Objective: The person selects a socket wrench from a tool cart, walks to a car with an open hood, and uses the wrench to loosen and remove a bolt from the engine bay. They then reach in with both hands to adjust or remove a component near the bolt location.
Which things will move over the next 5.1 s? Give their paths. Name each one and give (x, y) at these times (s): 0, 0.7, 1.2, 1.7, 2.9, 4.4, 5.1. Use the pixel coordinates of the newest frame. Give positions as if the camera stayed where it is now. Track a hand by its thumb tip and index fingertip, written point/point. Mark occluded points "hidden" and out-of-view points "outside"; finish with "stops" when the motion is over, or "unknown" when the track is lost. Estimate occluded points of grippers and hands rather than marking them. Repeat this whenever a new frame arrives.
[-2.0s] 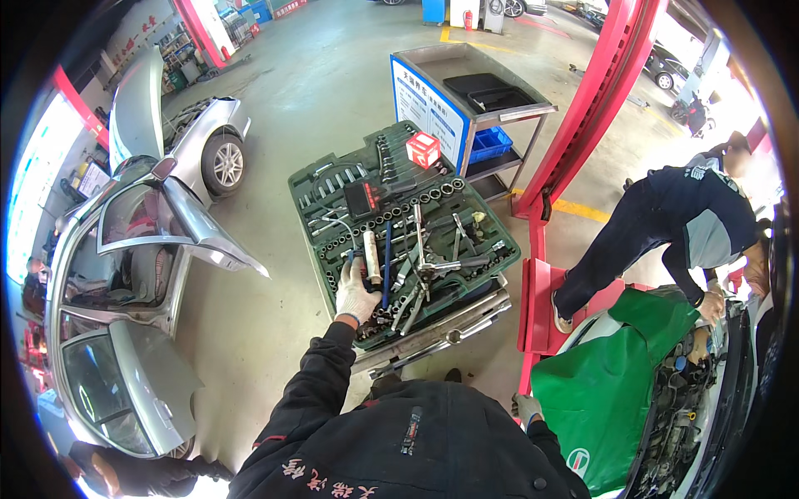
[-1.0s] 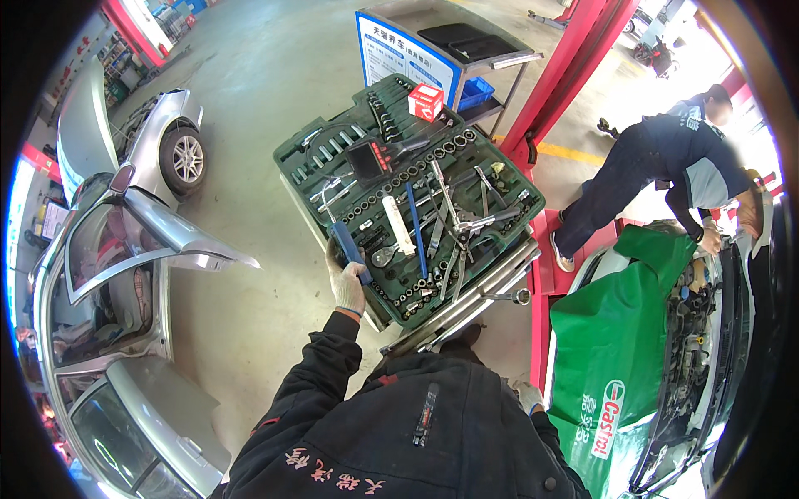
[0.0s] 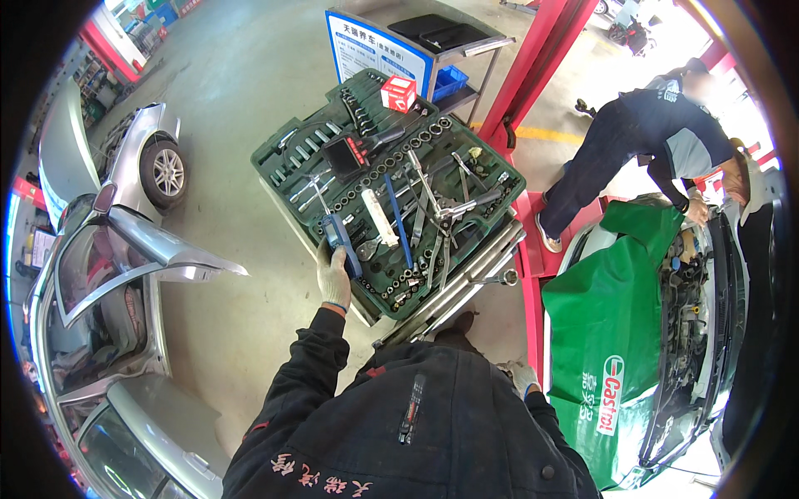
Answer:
blue handheld tester with probe: (342, 245) (363, 245) stops
left hand: (341, 249)/(328, 234) (350, 250)/(346, 239) (323, 281)/(328, 281) (326, 280)/(329, 279) (339, 231)/(340, 241) (303, 265)/(309, 282) (303, 265)/(309, 282)
right hand: (510, 363)/(507, 367) (505, 364)/(502, 367) (503, 373)/(502, 378) (506, 360)/(503, 358) (401, 413)/(400, 413) (390, 408)/(393, 411) (394, 407)/(391, 410)

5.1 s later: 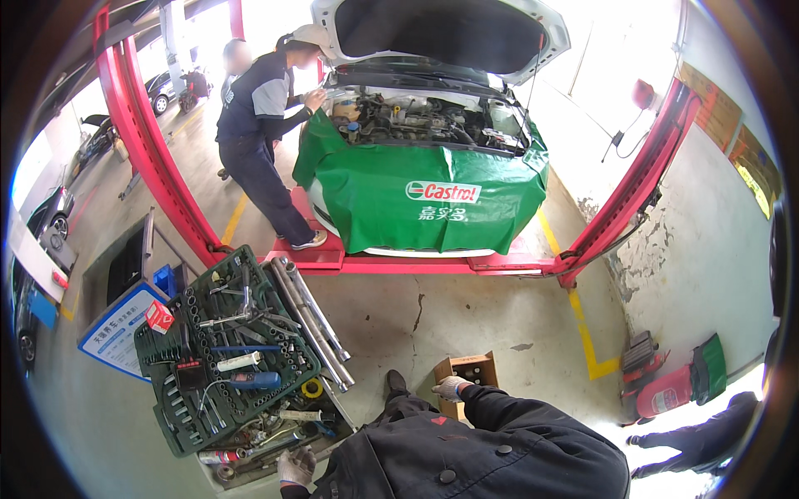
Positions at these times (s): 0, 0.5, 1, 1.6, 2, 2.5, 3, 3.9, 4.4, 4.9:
ratchet wrench with extension bar: (243, 314) (243, 314) (243, 314) (243, 314) (239, 319) (204, 300) (298, 406) (372, 386) (366, 382) (366, 382)
chrome socket: hidden (205, 324) (205, 324) (205, 324) (208, 325) (183, 315) (257, 392) (269, 352) hidden hidden
left hand: (283, 450)/(299, 449) (301, 446)/(313, 446) (313, 454)/(322, 456) (306, 430)/(311, 429) (267, 445)/(274, 441) (196, 362)/(177, 343) (273, 407)/(268, 399) (269, 354)/(269, 348) (274, 327)/(284, 314) (266, 320)/(272, 308)
right hand: (432, 390)/(438, 394) (443, 385)/(447, 387) (425, 379)/(429, 382) (260, 330)/(255, 326) (238, 321)/(240, 319) (209, 299)/(206, 302) (290, 385)/(308, 413) (384, 378)/(376, 407) (377, 375)/(370, 400) (375, 376)/(371, 402)

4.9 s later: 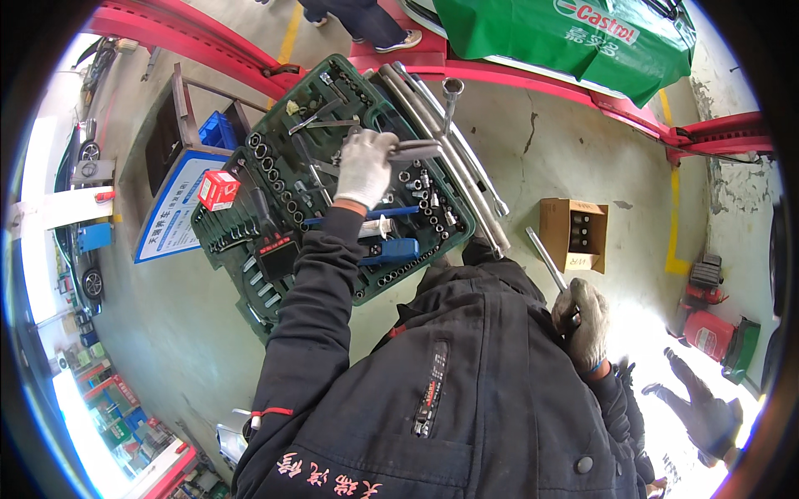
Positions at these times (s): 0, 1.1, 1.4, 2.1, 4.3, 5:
large steel pliers: (402, 150) (367, 189) (357, 201) stops
left hand: (384, 158)/(393, 141) (390, 193)/(393, 189) (415, 181)/(409, 177) (433, 211)/(428, 198) (356, 88)/(354, 84) (452, 232)/(437, 214)

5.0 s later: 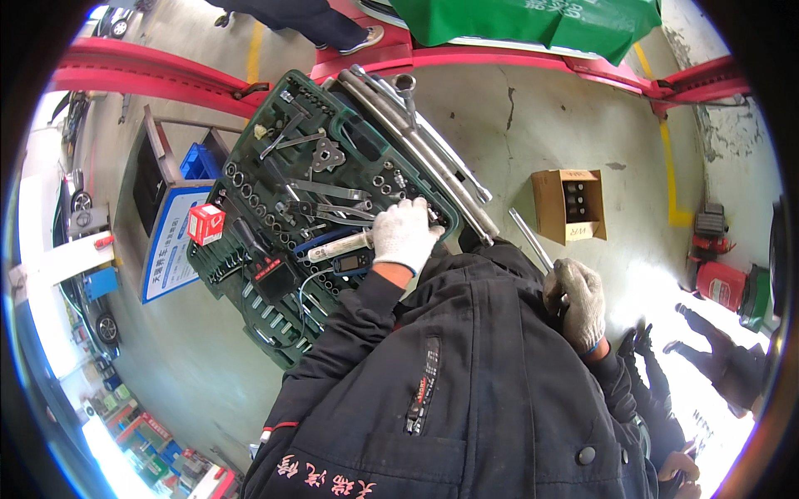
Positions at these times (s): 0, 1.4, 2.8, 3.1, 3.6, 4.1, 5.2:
blue handheld tester with probe: (356, 262) (356, 262) (356, 262) (356, 262) (378, 268) (374, 306) (355, 270)
ratchet wrench with extension bar: (543, 256) (544, 203) (532, 207) (490, 219) (464, 247) (472, 254) (496, 248)
white plastic syringe: (340, 247) (340, 247) (340, 247) (340, 247) (338, 265) (333, 306) (326, 266)
left hand: (438, 228)/(419, 213) (293, 83)/(291, 81) (256, 146)/(253, 136) (349, 276)/(339, 233) (357, 258)/(357, 224) (357, 298)/(360, 269) (354, 236)/(338, 211)
right hand: (562, 261)/(551, 292) (568, 204)/(561, 239) (553, 205)/(549, 241) (511, 216)/(515, 249) (487, 248)/(493, 272) (491, 253)/(490, 276) (513, 248)/(511, 272)

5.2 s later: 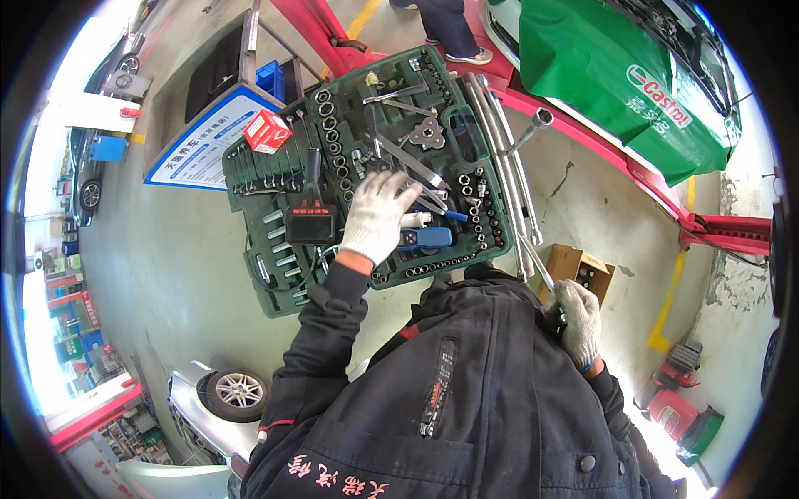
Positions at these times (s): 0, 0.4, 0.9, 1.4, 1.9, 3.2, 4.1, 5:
ratchet wrench with extension bar: (547, 278) (558, 279) (555, 277) (558, 277) (575, 275) (578, 281) (566, 282) (575, 305)
large steel pliers: (422, 197) (404, 191) (363, 212) (380, 204) stops
flat steel bar tool: (409, 161) (409, 161) (409, 161) (409, 161) (409, 161) (409, 161) (391, 149) (417, 185)
left hand: (419, 214)/(417, 186) (382, 193)/(387, 184) (345, 205)/(352, 201) (383, 189)/(384, 181) (382, 171)/(380, 161) (375, 126)/(373, 121) (415, 178)/(415, 174) (395, 184)/(409, 184)
right hand: (561, 283)/(549, 303) (572, 285)/(559, 307) (567, 286)/(558, 307) (572, 283)/(561, 306) (589, 289)/(574, 309) (592, 289)/(577, 311) (581, 294)/(566, 315) (593, 312)/(570, 338)

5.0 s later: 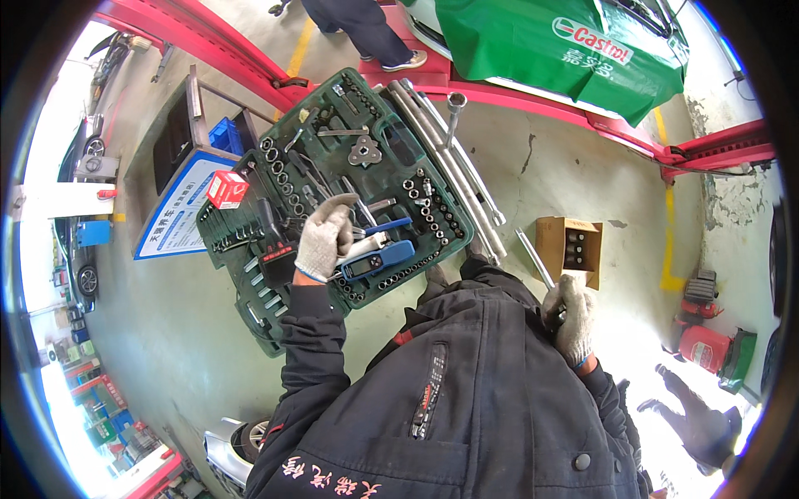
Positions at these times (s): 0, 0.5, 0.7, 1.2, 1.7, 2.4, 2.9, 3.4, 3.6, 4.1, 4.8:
ratchet wrench with extension bar: (546, 274) (574, 242) (583, 223) (605, 212) (606, 170) (468, 84) (439, 75) (444, 15) outside outside (268, 19)
tool cart with green socket case: (335, 206) (335, 206) (335, 206) (324, 215) (331, 232) (368, 227) (359, 233) (338, 265) stops
small chrome bit socket: hidden (511, 263) hidden hidden hidden hidden hidden (426, 320) (402, 148) (353, 16) (252, 37)
left hand: (342, 208)/(356, 204) (513, 253)/(511, 263) (522, 207)/(515, 206) (467, 202)/(474, 206) (488, 235)/(484, 242) (456, 293)/(451, 299) (455, 296)/(454, 305) (435, 327)/(435, 332) (409, 153)/(401, 153) (349, 20)/(347, 20) (243, 44)/(252, 40)
right hand: (567, 276)/(550, 309) (593, 243)/(582, 272) (600, 225)/(595, 249) (620, 208)/(621, 229) (623, 165)/(625, 191) (472, 65)/(484, 86) (444, 64)/(464, 74) (448, 7)/(465, 11) outside outside (270, 9)/(285, 6)

